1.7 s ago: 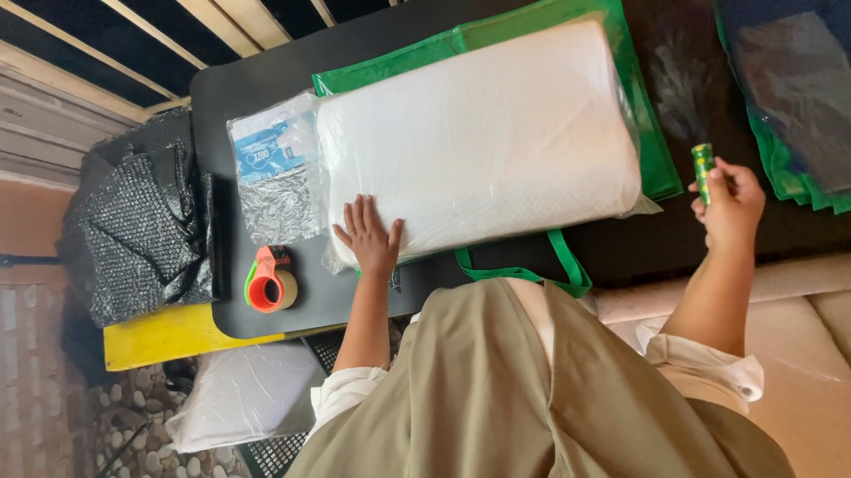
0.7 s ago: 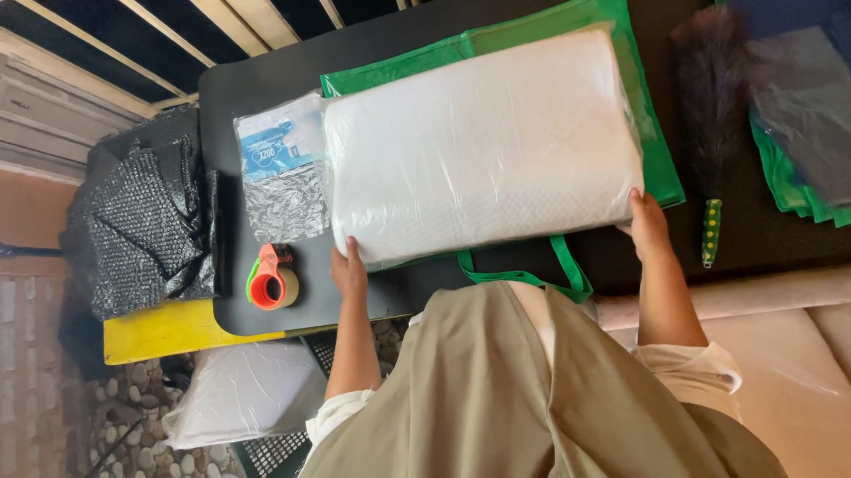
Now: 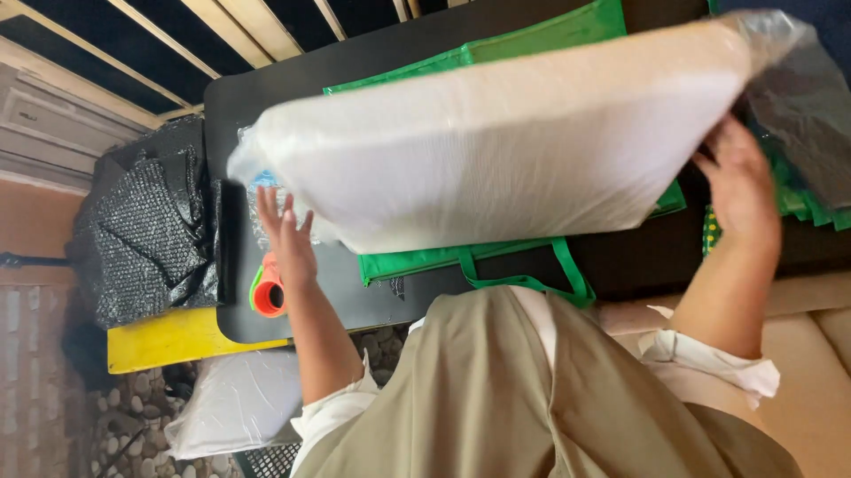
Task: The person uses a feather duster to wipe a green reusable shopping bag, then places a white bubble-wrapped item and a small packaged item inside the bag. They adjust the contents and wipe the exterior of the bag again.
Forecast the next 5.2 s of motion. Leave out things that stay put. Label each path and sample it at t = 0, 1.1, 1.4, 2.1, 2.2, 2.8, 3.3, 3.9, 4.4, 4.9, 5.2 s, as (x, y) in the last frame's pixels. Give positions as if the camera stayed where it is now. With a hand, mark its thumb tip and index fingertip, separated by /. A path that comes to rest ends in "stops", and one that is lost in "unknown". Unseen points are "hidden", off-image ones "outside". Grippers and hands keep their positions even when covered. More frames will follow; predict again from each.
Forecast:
feather duster with green handle: (713, 219) (705, 103) (534, 92) (359, 198) (374, 203) (382, 164) (461, 166) (497, 153) (494, 171) (545, 179) (704, 103)
white plastic-wrapped pillow: (492, 146) (483, 131) stops
left hand: (290, 212)/(258, 189) (368, 220)/(338, 203) (400, 223)/(366, 198) (403, 231)/(374, 214) (409, 237)/(373, 214) (407, 236)/(371, 200) (415, 209)/(374, 190) stops
right hand: (730, 154)/(718, 109) (696, 208)/(714, 197) (576, 200)/(582, 169) (482, 220)/(475, 211) (488, 218)/(481, 209) (488, 190)/(480, 177) (583, 195)/(573, 185) (611, 195)/(595, 184) (617, 210)/(602, 199) (669, 230)/(654, 218) (721, 203)/(725, 188)

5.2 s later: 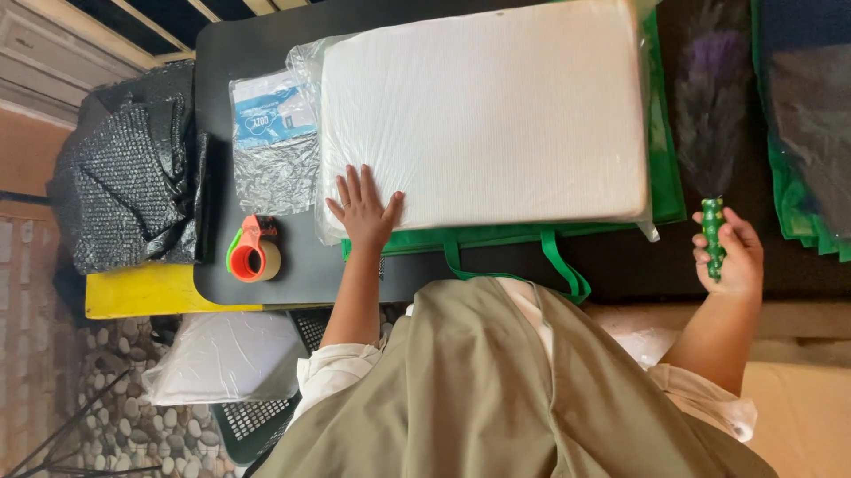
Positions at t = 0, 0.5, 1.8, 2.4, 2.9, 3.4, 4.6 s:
feather duster with green handle: (711, 126) (640, 123) (685, 139) stops
white plastic-wrapped pillow: (483, 119) (483, 119) (482, 122) (528, 137) (493, 106) (593, 144) (615, 246)
green bag with clear window: (503, 236) (503, 236) (503, 236) (503, 236) (503, 236) (503, 236) (468, 122)
left hand: (399, 194)/(363, 166) (400, 194)/(364, 167) (352, 203)/(330, 213) (322, 233)/(272, 185) (372, 171)/(353, 171) (452, 272)/(450, 238) (472, 269)/(507, 249)
right hand: (723, 225)/(729, 210) (711, 232)/(710, 218) (653, 188)/(651, 181) (731, 159)/(777, 119) (649, 135)/(659, 142) unknown

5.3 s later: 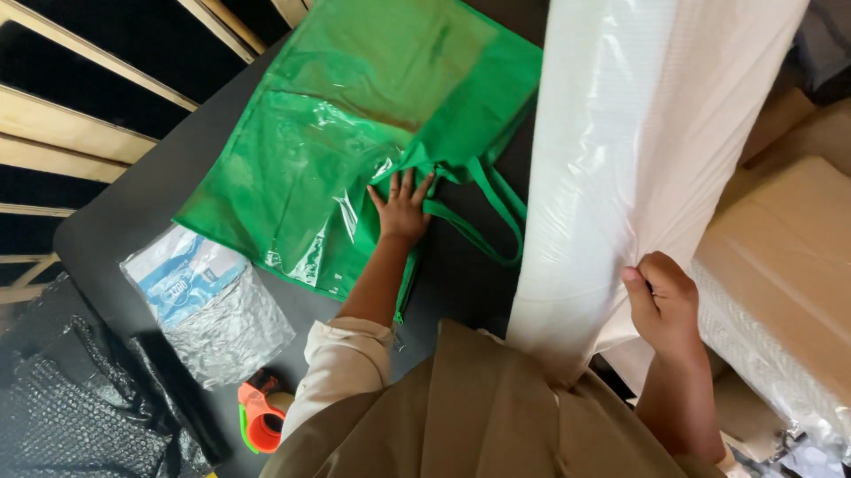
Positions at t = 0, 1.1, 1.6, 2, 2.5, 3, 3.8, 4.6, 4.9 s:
white plastic-wrapped pillow: (638, 166) (593, 224) (553, 168) (539, 171) (531, 168) (518, 162) (518, 146) (460, 145) (429, 125)
green bag with clear window: (366, 139) (346, 159) (346, 160) (340, 154) (339, 149) (335, 150) (342, 143) (311, 161) (302, 171)
left hand: (431, 216)/(435, 176) (337, 189)/(382, 165) (455, 247)/(440, 217) (434, 263)/(423, 240) (422, 266)/(419, 263) (418, 291)/(406, 284) (405, 278)/(395, 268) (399, 276)/(387, 276) (436, 279)/(421, 270)
right hand: (629, 266)/(652, 298) (544, 289)/(560, 303) (455, 172)/(467, 182) (485, 334)/(462, 302) (483, 302)/(456, 291) (438, 266)/(421, 245) (552, 230)/(575, 229) (524, 211)/(489, 211) (493, 207)/(461, 212)

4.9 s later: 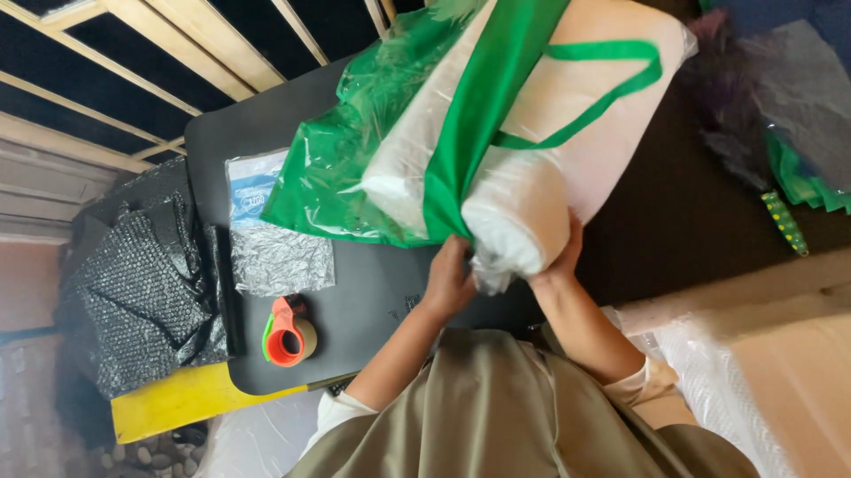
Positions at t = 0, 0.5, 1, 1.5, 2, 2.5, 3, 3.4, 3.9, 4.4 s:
white plastic-wrapped pillow: (525, 126) (483, 162) (488, 167) (497, 232) (485, 251) (492, 233) (495, 245) (503, 244) (505, 236) (497, 192)
green bag with clear window: (406, 126) (412, 104) (424, 99) (464, 133) (479, 187) (476, 168) (475, 183) (492, 210) (502, 227) (496, 191)
left hand: (479, 263)/(469, 250) (369, 265)/(364, 268) (362, 267)/(360, 271) (364, 287)/(364, 288) (340, 315)/(342, 316) (353, 298)/(351, 291) (355, 329)/(357, 313) (356, 376)/(364, 365) (390, 364)/(346, 327) (376, 314)/(346, 281)
right hand: (555, 217)/(524, 213) (607, 144)/(616, 120) (589, 58)/(591, 72) (643, 178)/(639, 185) (671, 281)/(669, 277) (663, 241)/(661, 225) (670, 262)/(673, 261) (696, 311)/(700, 306) (650, 319)/(684, 261) (668, 236)/(666, 245)

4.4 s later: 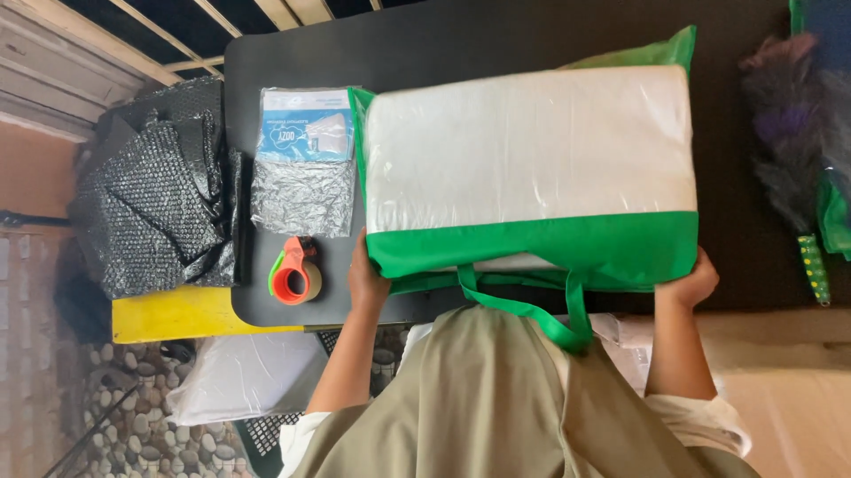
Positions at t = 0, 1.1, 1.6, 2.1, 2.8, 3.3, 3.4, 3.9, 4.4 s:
white plastic-wrapped pillow: (529, 173) (523, 138) (522, 136) (566, 134) stops
green bag with clear window: (528, 173) (522, 147) (521, 146) (568, 140) stops
left hand: (385, 267)/(363, 229) (376, 260)/(361, 229) (383, 261)/(386, 226) (407, 263)/(403, 235) (324, 208)/(318, 226) (336, 212)/(332, 196) (335, 221)/(331, 198) (332, 206)/(334, 190) (317, 189)/(321, 154)
right hand: (686, 251)/(682, 260) (672, 232)/(699, 228) (670, 225)/(665, 212) (664, 235)/(670, 210) (493, 199)/(499, 162) stops

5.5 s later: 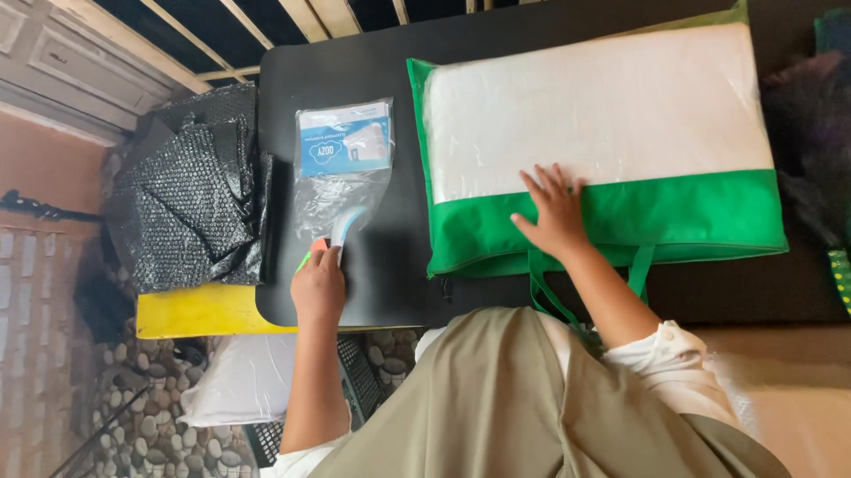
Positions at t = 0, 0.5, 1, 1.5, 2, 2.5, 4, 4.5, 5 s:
green bag with clear window: (597, 149) (597, 149) (583, 163) (642, 177) (632, 162) (623, 157) (594, 163) (560, 167) (545, 171)
blue and white product card: (340, 228) (592, 235) (747, 328) (612, 272) (629, 179) (612, 120) (598, 139) stops
left hand: (334, 261)/(339, 250) (567, 292)/(572, 275) (546, 270)/(542, 272) (611, 338)/(617, 327) (586, 337)/(599, 336) (569, 343)/(578, 333) (418, 259)/(416, 258) (375, 254)/(371, 254) (374, 271)/(373, 269)
right hand: (512, 219)/(519, 176) (594, 246)/(591, 243) (744, 341)/(749, 335) (621, 260)/(622, 254) (576, 261)/(595, 242) (548, 172)/(566, 137) (500, 267)/(503, 269) (695, 275)/(696, 280) (821, 275)/(815, 272)

